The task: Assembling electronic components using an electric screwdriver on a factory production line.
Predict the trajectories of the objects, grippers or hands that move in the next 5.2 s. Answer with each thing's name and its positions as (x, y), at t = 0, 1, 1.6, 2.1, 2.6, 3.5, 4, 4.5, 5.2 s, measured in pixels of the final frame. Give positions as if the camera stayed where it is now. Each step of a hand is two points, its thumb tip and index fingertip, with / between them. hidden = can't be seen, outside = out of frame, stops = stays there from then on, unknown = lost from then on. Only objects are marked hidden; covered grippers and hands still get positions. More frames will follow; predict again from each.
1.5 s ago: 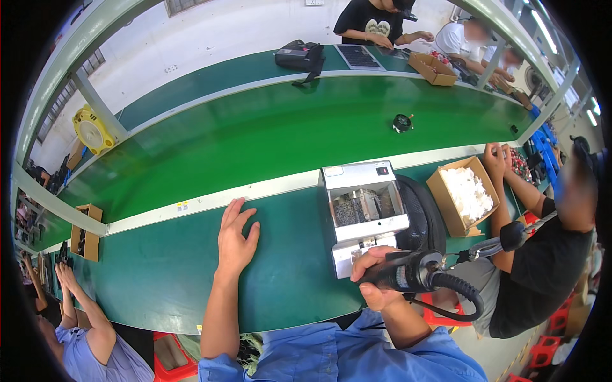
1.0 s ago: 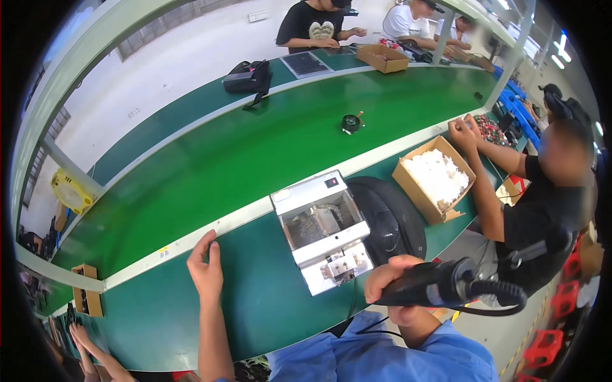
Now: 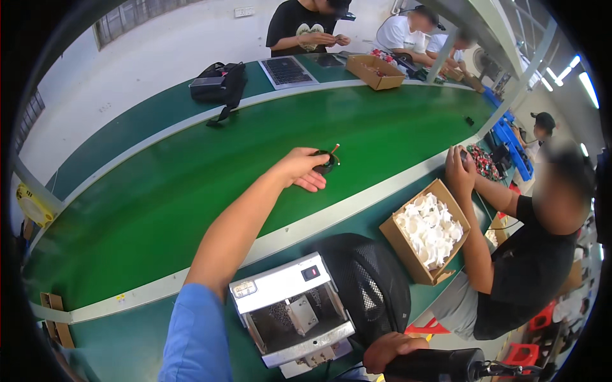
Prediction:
black electric screwdriver: (435, 366) outside outside outside outside outside outside outside outside
round black component with red wire: (322, 161) outside outside outside outside outside outside (277, 381) hidden
left hand: (330, 155)/(325, 159) (236, 368)/(236, 351) (242, 376)/(247, 359) (265, 375)/(266, 356) (268, 375)/(270, 358) (268, 378)/(273, 362) outside/(265, 368) (278, 378)/(280, 361) unknown
right hand: (422, 369)/(408, 327) outside/(387, 347) outside/(311, 346) outside outside outside outside/(453, 355) outside/(346, 339) outside

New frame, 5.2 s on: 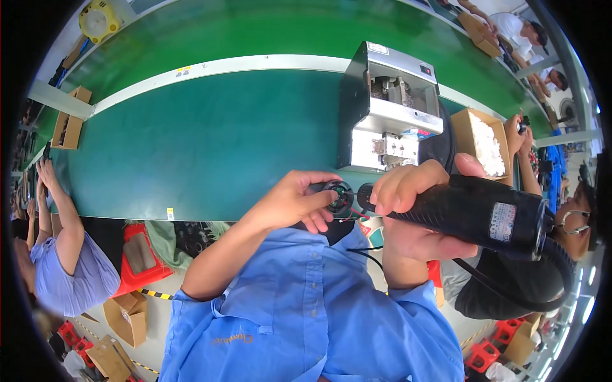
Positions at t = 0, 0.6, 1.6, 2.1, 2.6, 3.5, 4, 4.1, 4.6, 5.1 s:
black electric screwdriver: (464, 212) (458, 205) (442, 201) (464, 178) (459, 169) (448, 157) (450, 162) (440, 159) (420, 147) (433, 159)
round black component with red wire: hidden hidden (334, 199) (292, 171) (292, 172) (258, 152) (119, 129) (109, 136) stops
right hand: (478, 271)/(474, 144) (475, 264)/(462, 139) (447, 274)/(437, 151) (468, 211)/(461, 119) (459, 198)/(450, 112) (451, 183)/(445, 109) (443, 181)/(448, 121) (426, 172)/(433, 118) (390, 175)/(408, 110) (400, 178)/(424, 119)

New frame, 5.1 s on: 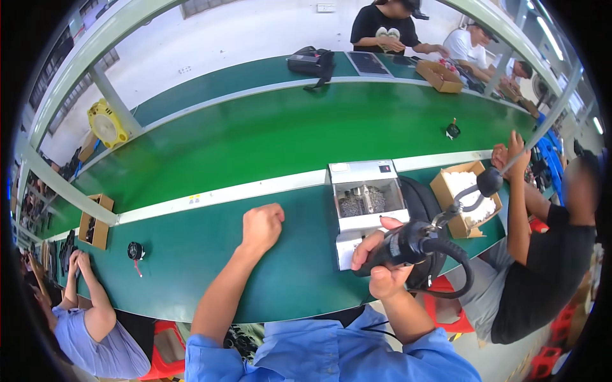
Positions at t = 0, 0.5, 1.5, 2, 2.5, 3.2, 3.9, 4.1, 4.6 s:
black electric screwdriver: (397, 248) (446, 229) (472, 213) (472, 214) (465, 204) (463, 204) (460, 190) (458, 188) (466, 206)
left hand: (271, 215)/(280, 217) (257, 212)/(268, 216) (257, 214)/(266, 218) unknown
right hand: (370, 273)/(385, 216) (431, 259)/(424, 187) (467, 234)/(455, 158) (467, 238)/(456, 161) (465, 226)/(449, 155) (457, 228)/(443, 156) (454, 217)/(437, 146) (445, 217)/(435, 146) (459, 232)/(447, 154)

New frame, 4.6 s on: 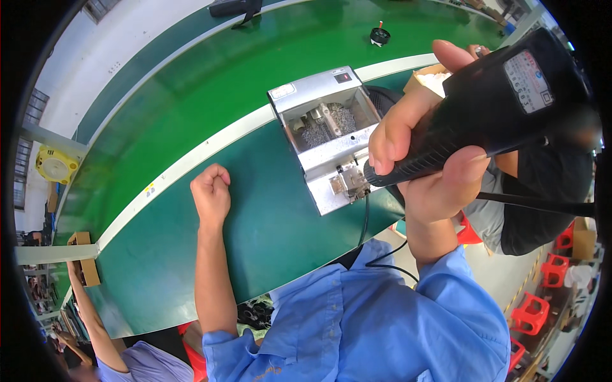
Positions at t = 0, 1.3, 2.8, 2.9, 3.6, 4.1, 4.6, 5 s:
black electric screwdriver: (483, 113) (476, 198) (484, 180) (486, 182) (471, 161) (442, 195) (483, 152) (411, 116)
round black component with red wire: (380, 36) (380, 36) (350, 27) (348, 33) (287, 89) (221, 299) (276, 280) (291, 269)
left hand: (215, 181)/(225, 181) (214, 182)/(225, 183) (346, 37)/(338, 48) (353, 37)/(347, 50) (197, 147)/(209, 145) (252, 244)/(253, 226) (280, 259)/(281, 239) (295, 248)/(293, 229)
right hand: (493, 161)/(426, 41) (476, 248)/(436, 137) (478, 223)/(466, 149) (470, 237)/(470, 141) (478, 199)/(432, 121) (471, 224)/(419, 135) (521, 192)/(458, 82) (424, 179)/(369, 77)

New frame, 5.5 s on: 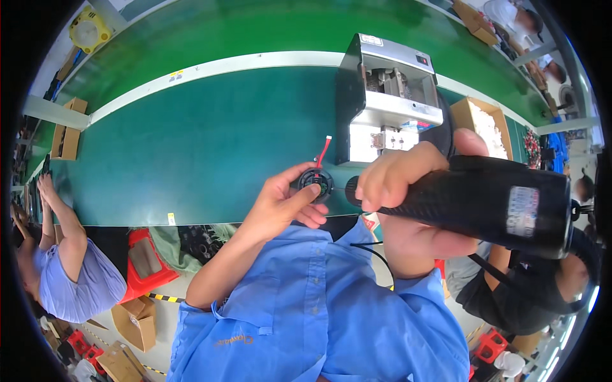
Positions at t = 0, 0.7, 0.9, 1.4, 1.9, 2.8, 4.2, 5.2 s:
black electric screwdriver: (469, 202) (430, 180) (428, 180) (435, 184) (419, 188) (515, 195) (452, 185) (429, 188)
round black component with red wire: (316, 184) (316, 184) (317, 183) (315, 183) (314, 184) (307, 191) (327, 191) (322, 194)
right hand: (478, 274)/(472, 114) (455, 262)/(441, 107) (453, 262)/(438, 107) (472, 258)/(459, 103) (446, 259)/(436, 115) (532, 256)/(536, 137) (460, 252)/(448, 119) (427, 250)/(398, 132)

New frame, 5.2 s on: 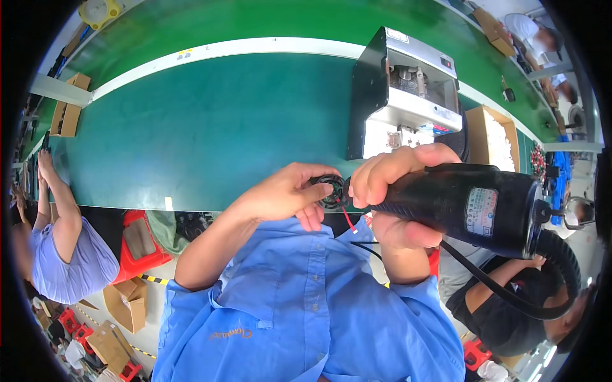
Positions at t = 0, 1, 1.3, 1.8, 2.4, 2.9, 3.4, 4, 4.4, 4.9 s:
black electric screwdriver: (454, 202) (479, 189) (485, 180) (482, 163) stops
round black component with red wire: (329, 191) (107, 135) (97, 143) stops
left hand: (332, 187)/(341, 187) (107, 133)/(116, 134) (132, 142)/(121, 139) (190, 59)/(187, 42) (146, 113)/(162, 80) (201, 53)/(204, 30) stops
right hand: (437, 262)/(420, 135) (464, 201)/(491, 130) (452, 212)/(507, 178) (235, 260)/(210, 231) (151, 194)/(163, 174) (167, 214)/(177, 197) (197, 291)/(174, 276) (174, 233)/(161, 190) (191, 139)/(181, 131) (187, 136)/(188, 130)

